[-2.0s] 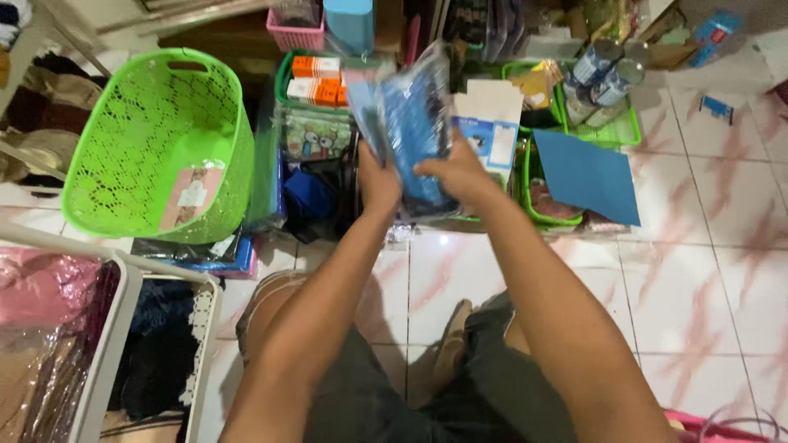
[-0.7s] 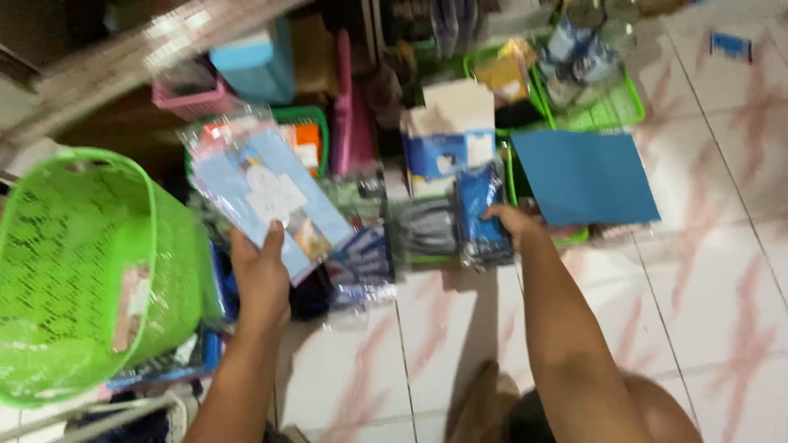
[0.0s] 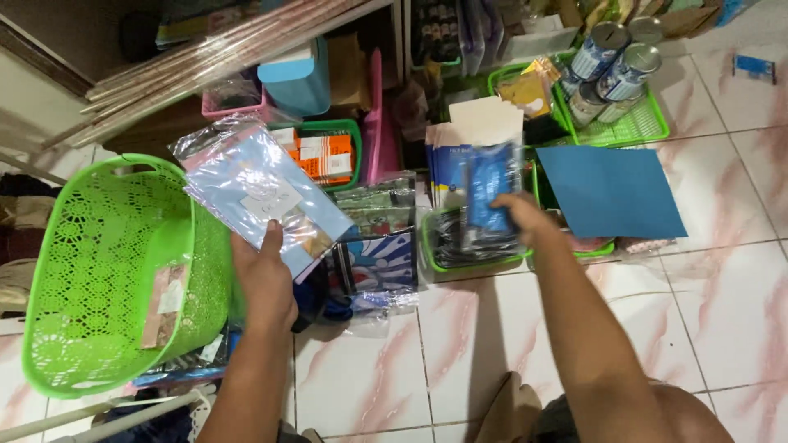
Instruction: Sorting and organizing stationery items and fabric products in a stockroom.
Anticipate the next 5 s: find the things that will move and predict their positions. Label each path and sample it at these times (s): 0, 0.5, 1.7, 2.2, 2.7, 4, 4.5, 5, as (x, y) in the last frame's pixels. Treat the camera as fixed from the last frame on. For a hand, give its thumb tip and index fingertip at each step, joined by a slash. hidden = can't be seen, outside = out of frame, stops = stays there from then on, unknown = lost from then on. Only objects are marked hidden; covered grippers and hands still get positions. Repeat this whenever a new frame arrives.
plastic-wrapped blue and dark mask packs: (491, 199) (434, 231) (422, 253) (420, 276) stops
bunch of light blue, purple and pink sachets: (262, 197) (250, 201) (208, 210) (288, 197) (319, 194) (221, 161) (157, 199) (114, 199)
left hand: (277, 226)/(255, 205) (262, 232)/(241, 213) (232, 236)/(207, 216) (287, 223)/(291, 204) (317, 230)/(324, 202) (211, 250)/(209, 236) (186, 257)/(185, 237) (145, 263)/(145, 253)
right hand: (492, 203)/(490, 201) (435, 237)/(437, 228) (433, 251)/(441, 244) (374, 194)/(362, 196) (371, 213)/(366, 199) (316, 162)/(315, 142) (248, 222)/(245, 167) (184, 206)/(177, 176)

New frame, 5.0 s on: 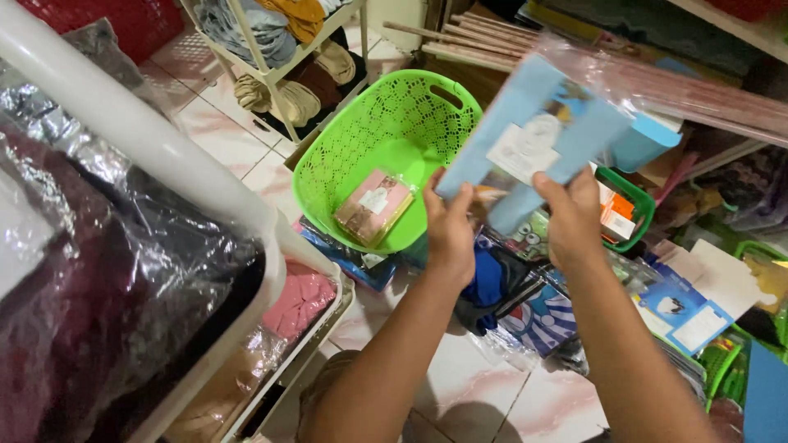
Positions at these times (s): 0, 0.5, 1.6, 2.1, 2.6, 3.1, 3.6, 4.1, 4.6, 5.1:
bunch of light blue, purple and pink sachets: (536, 138) (429, 109) (418, 138) stops
bunch of yellow and pink sachets: (373, 206) (373, 206) (373, 209) (370, 217) (408, 165) (611, 274) (680, 296) (678, 262) (665, 273) (585, 219)
left hand: (469, 188)/(451, 171) (334, 175)/(322, 175) (326, 189)/(312, 181) (323, 189)/(308, 180) (335, 184)/(322, 177) (546, 265)/(549, 217) (614, 296)/(612, 269) (566, 241)/(573, 225) (596, 268)/(588, 247) (530, 222)/(538, 206)
right hand: (545, 173)/(560, 145) (431, 134)/(434, 123) (393, 208)/(399, 187) (394, 212)/(399, 206) (421, 171)/(423, 152) (633, 261)/(639, 219) (648, 307)/(651, 285) (706, 294)/(706, 275) (654, 285)/(656, 266) (712, 295)/(720, 281)

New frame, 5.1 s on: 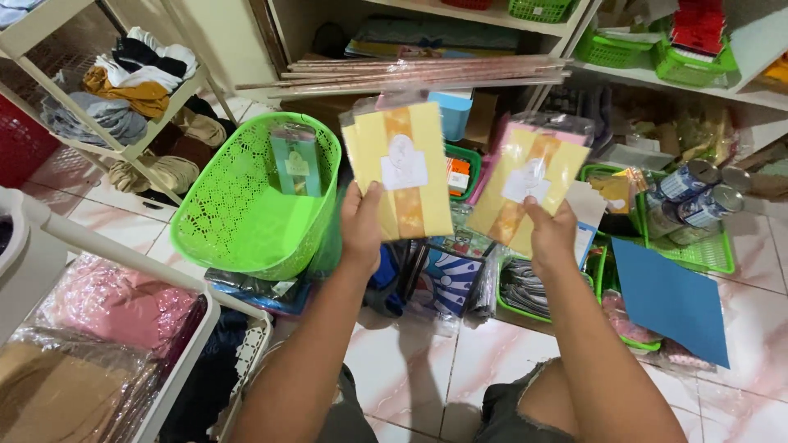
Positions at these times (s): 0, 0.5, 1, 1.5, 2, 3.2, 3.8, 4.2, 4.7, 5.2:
bunch of yellow and pink sachets: (404, 170) (445, 196) (449, 197) (444, 191) (320, 167) outside stops
large lime green perforated basket: (257, 197) (257, 197) (257, 197) (257, 197) (257, 197) (257, 197) (261, 180) (249, 161) (314, 129) (577, 161)
left hand: (371, 186)/(376, 174) (418, 203)/(409, 194) (401, 202)/(407, 187) (410, 200)/(387, 167) (305, 185)/(292, 171) (224, 203)/(206, 203) (218, 198)/(199, 196) (210, 187)/(172, 180) (241, 169)/(175, 143) (445, 190)/(438, 160)
right hand: (527, 200)/(531, 189) (469, 210)/(473, 196) (495, 210)/(493, 196) (473, 174)/(493, 143) (333, 152)/(328, 130) (301, 194)/(315, 178) (307, 236)/(304, 227) (319, 213)/(315, 203) (409, 187)/(395, 170) (634, 208)/(619, 201)

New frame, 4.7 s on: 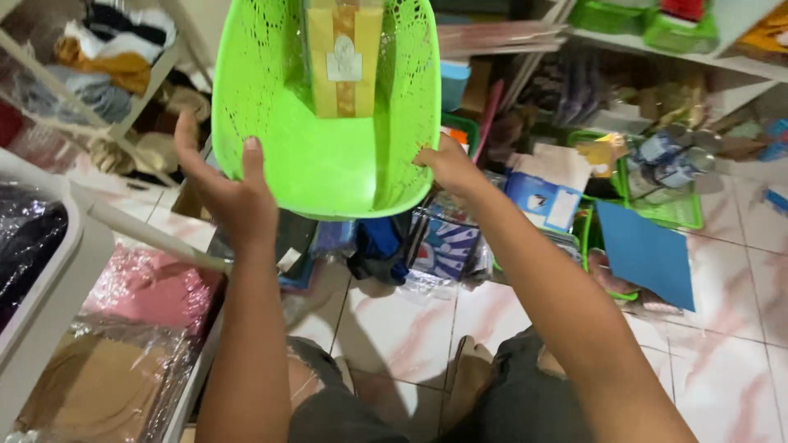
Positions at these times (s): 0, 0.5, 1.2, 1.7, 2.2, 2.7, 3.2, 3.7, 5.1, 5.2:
large lime green perforated basket: (329, 98) (579, 120) outside outside outside outside outside outside hidden hidden
stack of wrapped black, blue and pink sheets: (283, 249) (283, 249) (283, 249) (283, 249) (283, 249) (283, 249) (283, 249) (283, 249) (283, 249) (225, 216)
left hand: (253, 142)/(186, 116) (454, 160)/(445, 130) (700, 211)/(694, 180) (733, 233)/(706, 206) (676, 222)/(660, 208) (651, 222)/(637, 214) (628, 222)/(616, 213) (477, 172)/(478, 177) (249, 242)/(215, 271) (246, 245)/(218, 280)
right hand: (416, 159)/(401, 143) (637, 171)/(621, 165) outside/(779, 277) outside outside outside outside (590, 183)/(616, 157) (377, 222)/(373, 187) (375, 220)/(371, 187)

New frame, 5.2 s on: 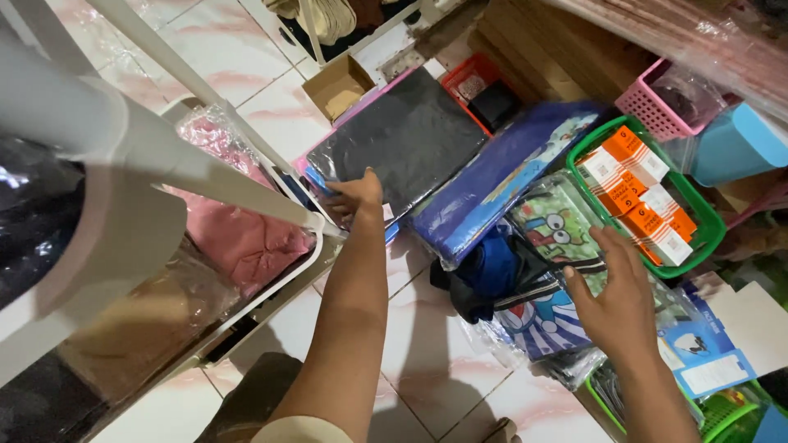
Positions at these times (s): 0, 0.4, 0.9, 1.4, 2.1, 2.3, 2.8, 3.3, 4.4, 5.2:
stack of wrapped black, blue and pink sheets: (394, 145) (395, 145) (397, 146) (403, 146) (420, 102) (436, 74) (519, 24) (597, 240) (769, 281) (685, 226)
left hand: (369, 168)/(323, 184) (359, 173)/(313, 197) (361, 172)/(313, 192) (374, 160)/(354, 183) (403, 121)/(366, 121) (418, 87)/(374, 67) (510, 32)/outside (711, 275)/outside (631, 289)/(598, 146) (650, 281)/(647, 214)
right hand: (567, 272)/(594, 229) (574, 276)/(602, 234) (578, 280)/(605, 237) (579, 286)/(605, 242) (587, 301)/(617, 253) (605, 311)/(639, 260) (653, 345)/(697, 287) (688, 414)/outside outside outside

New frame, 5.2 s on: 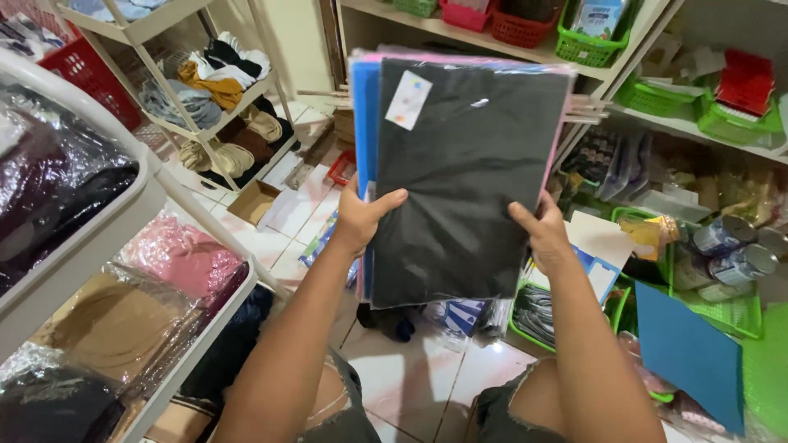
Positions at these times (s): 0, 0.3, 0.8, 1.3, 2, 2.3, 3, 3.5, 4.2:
stack of wrapped black, blue and pink sheets: (458, 178) (448, 206) (457, 203) (457, 205) (451, 204) (452, 199) (443, 217) (423, 204) (424, 198)
left hand: (404, 196)/(396, 172) (393, 190)/(389, 187) (380, 187)/(389, 176) (365, 182)/(386, 177) (364, 183)/(396, 189) (344, 177)/(377, 178) (362, 183)/(392, 191) (326, 184)/(340, 177) (336, 177)/(357, 178)
right hand: (512, 206)/(518, 186) (495, 211)/(513, 194) (526, 208)/(522, 201) (535, 209)/(526, 204) (520, 210)/(518, 196) (539, 205)/(529, 194) (509, 213)/(504, 204) (545, 214)/(550, 193) (509, 213)/(502, 187)

